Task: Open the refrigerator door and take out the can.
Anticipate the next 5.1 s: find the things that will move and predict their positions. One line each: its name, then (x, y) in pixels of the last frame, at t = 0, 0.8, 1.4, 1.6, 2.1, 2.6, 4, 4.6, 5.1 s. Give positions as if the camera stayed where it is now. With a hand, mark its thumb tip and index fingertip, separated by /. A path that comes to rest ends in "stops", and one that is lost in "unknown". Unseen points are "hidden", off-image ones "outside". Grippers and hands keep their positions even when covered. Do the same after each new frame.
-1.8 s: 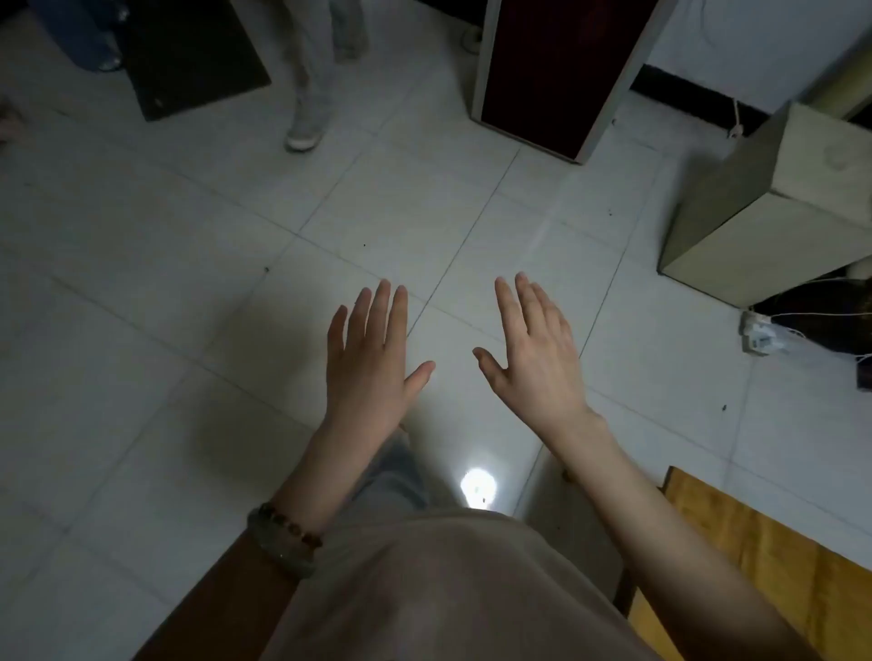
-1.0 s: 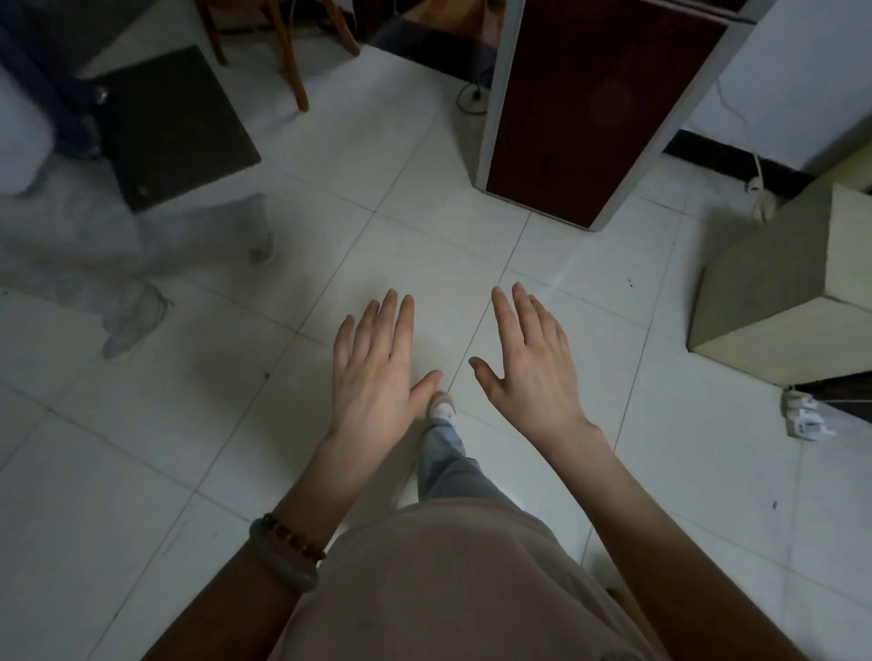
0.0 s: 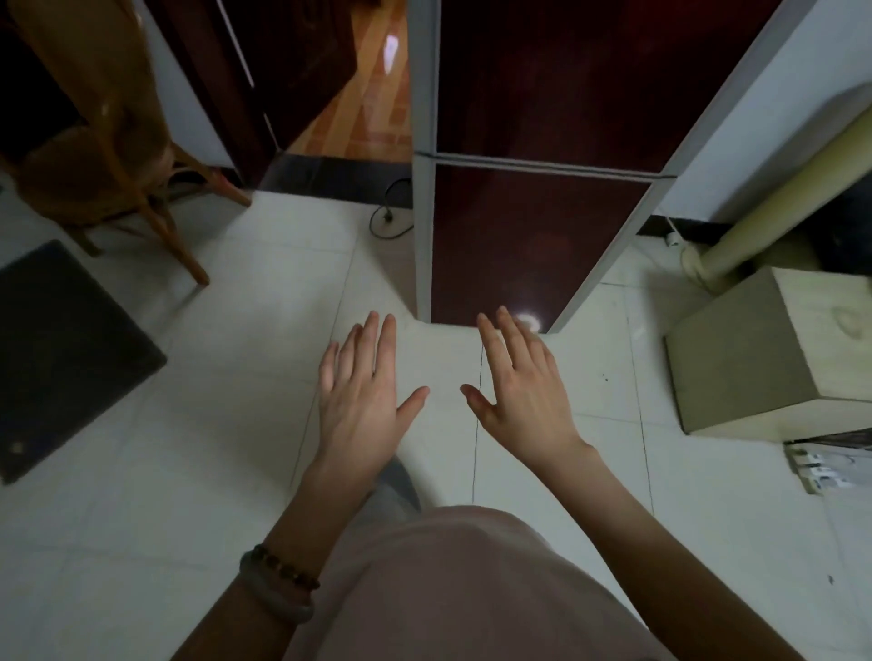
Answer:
dark red upper refrigerator door: (586, 82) (586, 82) (586, 82) (587, 26) (592, 22) (621, 27) (811, 139) outside outside
left hand: (425, 380)/(383, 315) (394, 131)/(368, 67) (427, 18)/outside (432, 16)/outside (439, 33)/outside (424, 99)/(408, 43) (750, 306)/(799, 173) outside outside
right hand: (467, 389)/(489, 322) (441, 173)/(465, 114) (466, 44)/outside (460, 52)/outside (458, 63)/outside (459, 106)/(477, 16) (788, 347)/outside outside outside

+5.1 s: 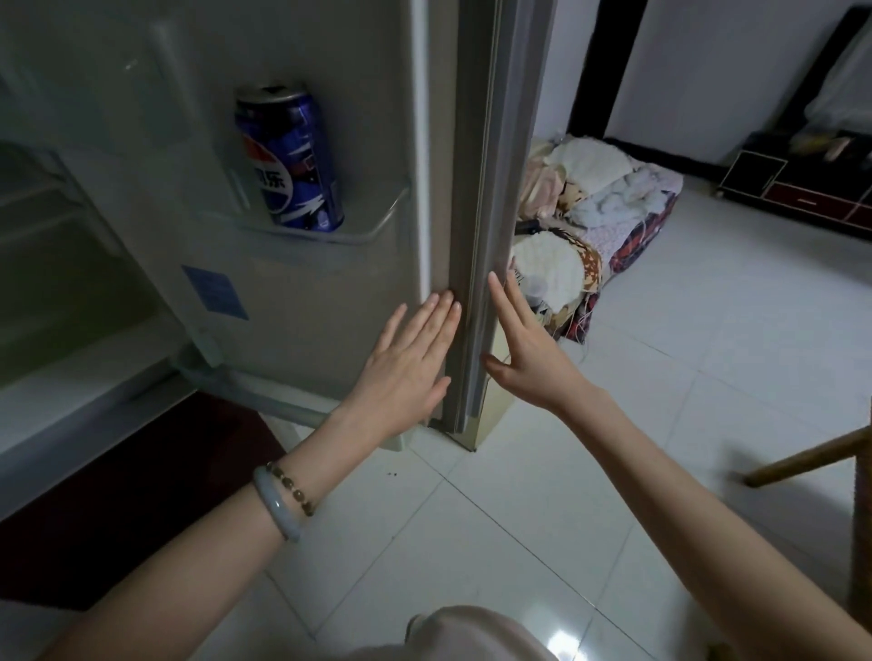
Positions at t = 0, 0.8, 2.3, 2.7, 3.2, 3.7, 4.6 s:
dark red upper refrigerator door: (327, 211) (316, 173) (278, 83) stops
blue Pepsi can: (289, 158) (289, 158) (289, 158) (289, 158) (377, 145) (379, 104) (383, 249)
left hand: (455, 370)/(453, 298) (472, 277)/(464, 218) (399, 148)/(389, 103) (362, 100)/(308, 57) (389, 110)/(343, 96) (403, 55)/(357, 37) (410, 248)/(371, 204)
right hand: (478, 355)/(491, 268) (494, 265)/(493, 199) (447, 134)/(427, 91) (392, 113)/(392, 41) (406, 126)/(377, 106) (414, 76)/(378, 30) (421, 263)/(398, 189)

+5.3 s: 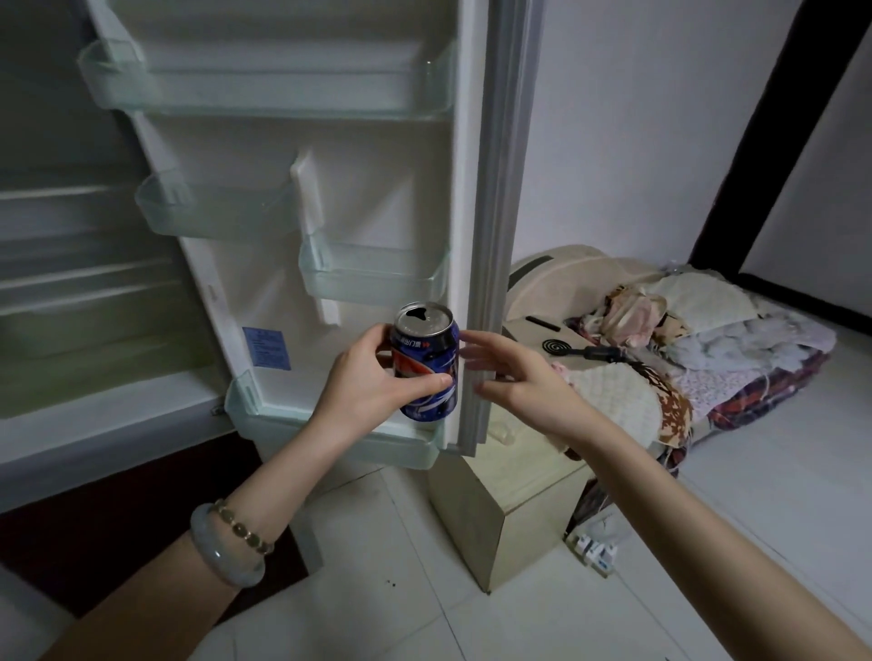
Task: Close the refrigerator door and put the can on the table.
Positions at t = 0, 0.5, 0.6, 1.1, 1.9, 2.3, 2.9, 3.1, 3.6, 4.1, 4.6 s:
dark red upper refrigerator door: (327, 211) (327, 211) (327, 211) (354, 216) (335, 272) (267, 310) (40, 363) outside outside outside outside
blue Pepsi can: (425, 361) (466, 361) (466, 359) (454, 366) (386, 453) (265, 550) outside outside outside outside outside
left hand: (446, 379)/(416, 335) (493, 375)/(454, 341) (496, 375)/(454, 340) (484, 385)/(443, 343) (436, 476)/(368, 419) (322, 589)/(255, 514) outside outside outside outside outside
right hand: (478, 386)/(457, 334) (517, 326)/(527, 280) (514, 321)/(526, 274) (499, 320)/(509, 263) (474, 397)/(455, 354) (387, 462)/(353, 417) (97, 605)/(15, 554) outside outside outside outside

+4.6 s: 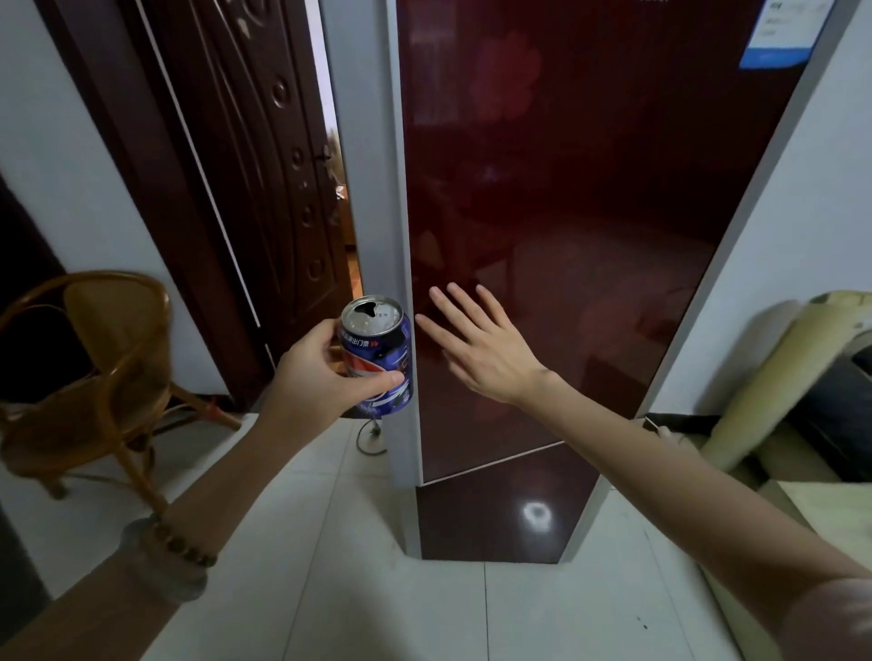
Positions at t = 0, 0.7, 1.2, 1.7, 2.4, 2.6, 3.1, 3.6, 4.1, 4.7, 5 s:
dark red upper refrigerator door: (572, 225) (559, 206) (617, 370) stops
blue Pepsi can: (376, 356) (365, 274) (383, 276) (442, 304) (667, 605) outside hidden hidden hidden hidden hidden
left hand: (396, 382)/(372, 327) (385, 305)/(369, 269) (400, 305)/(384, 267) (461, 342)/(455, 301) outside/(732, 584) outside unknown
right hand: (450, 348)/(422, 308) (444, 303)/(423, 267) (447, 314)/(427, 273) (496, 367)/(477, 353) outside outside unknown

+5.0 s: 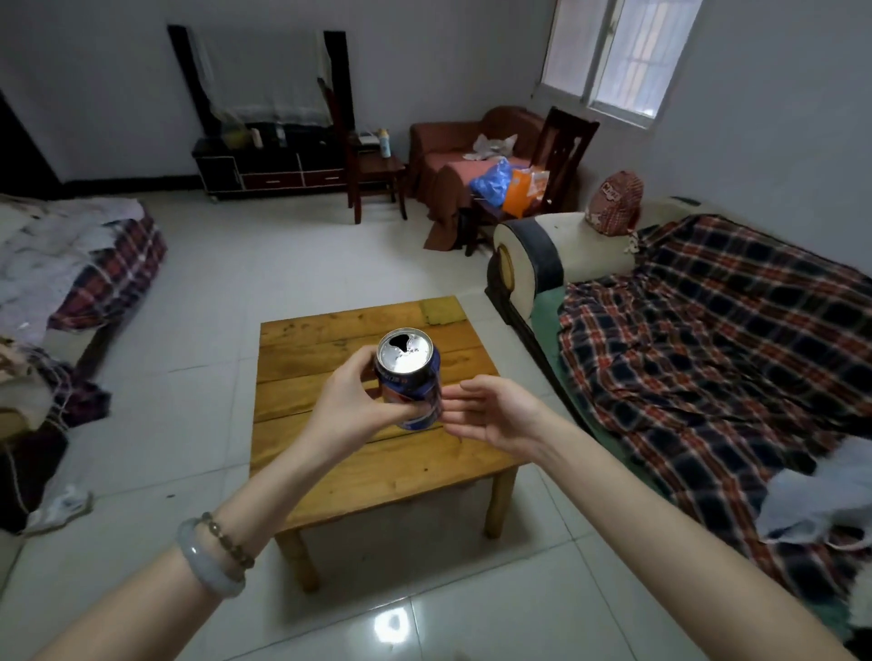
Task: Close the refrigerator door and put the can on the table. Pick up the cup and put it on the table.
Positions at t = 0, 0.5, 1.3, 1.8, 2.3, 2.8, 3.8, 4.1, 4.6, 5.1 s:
blue Pepsi can: (409, 377) (393, 311) (361, 314) (374, 366) (378, 376) (371, 341) hidden hidden hidden hidden
left hand: (431, 410)/(404, 347) (412, 334)/(385, 297) (373, 333)/(358, 311) (386, 380)/(371, 362) (389, 392)/(373, 372) (354, 357)/(330, 330) (11, 548)/outside outside outside outside
right hand: (456, 388)/(435, 396) (428, 325)/(410, 336) (384, 328)/(373, 326) (393, 374)/(384, 376) (396, 382)/(385, 381) (375, 327)/(368, 322) (49, 484)/outside outside outside outside

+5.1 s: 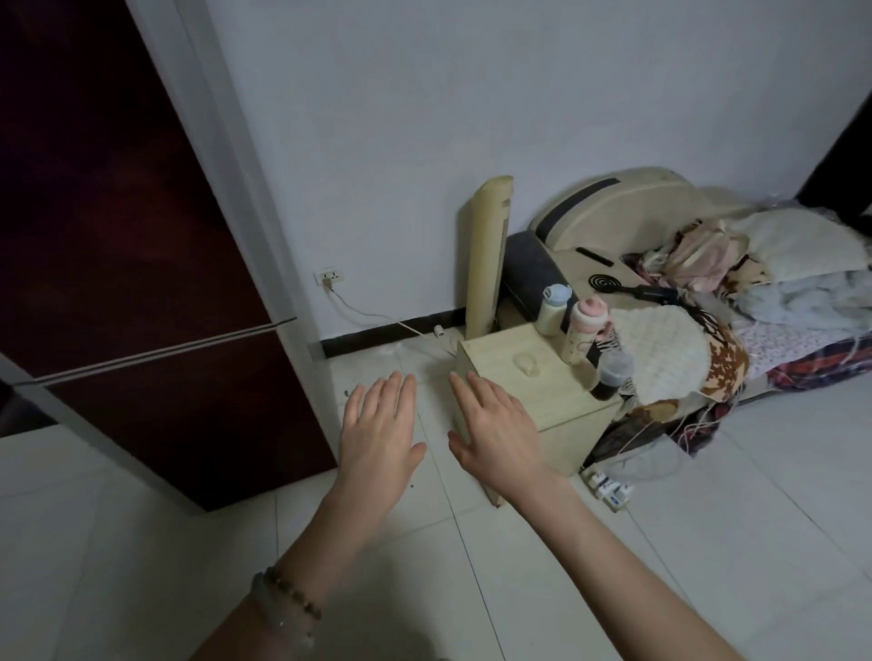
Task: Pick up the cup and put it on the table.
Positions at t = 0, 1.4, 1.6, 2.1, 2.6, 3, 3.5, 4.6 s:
clear plastic cup: (526, 364) (526, 364) (526, 364) (526, 364) (526, 364) (534, 366) (559, 307) (653, 611)
left hand: (417, 471)/(401, 394) (470, 289)/(490, 253) (493, 288)/(514, 257) (513, 309)/(535, 295) (523, 357)/(540, 342) (531, 361)/(540, 351) (550, 304)/(569, 292) (593, 587)/(671, 591)
right hand: (451, 435)/(455, 374) (495, 293)/(518, 268) (518, 294)/(541, 271) (549, 323)/(569, 309) (536, 372)/(556, 365) (531, 369)/(544, 363) (553, 307)/(573, 300) (584, 617)/(672, 625)

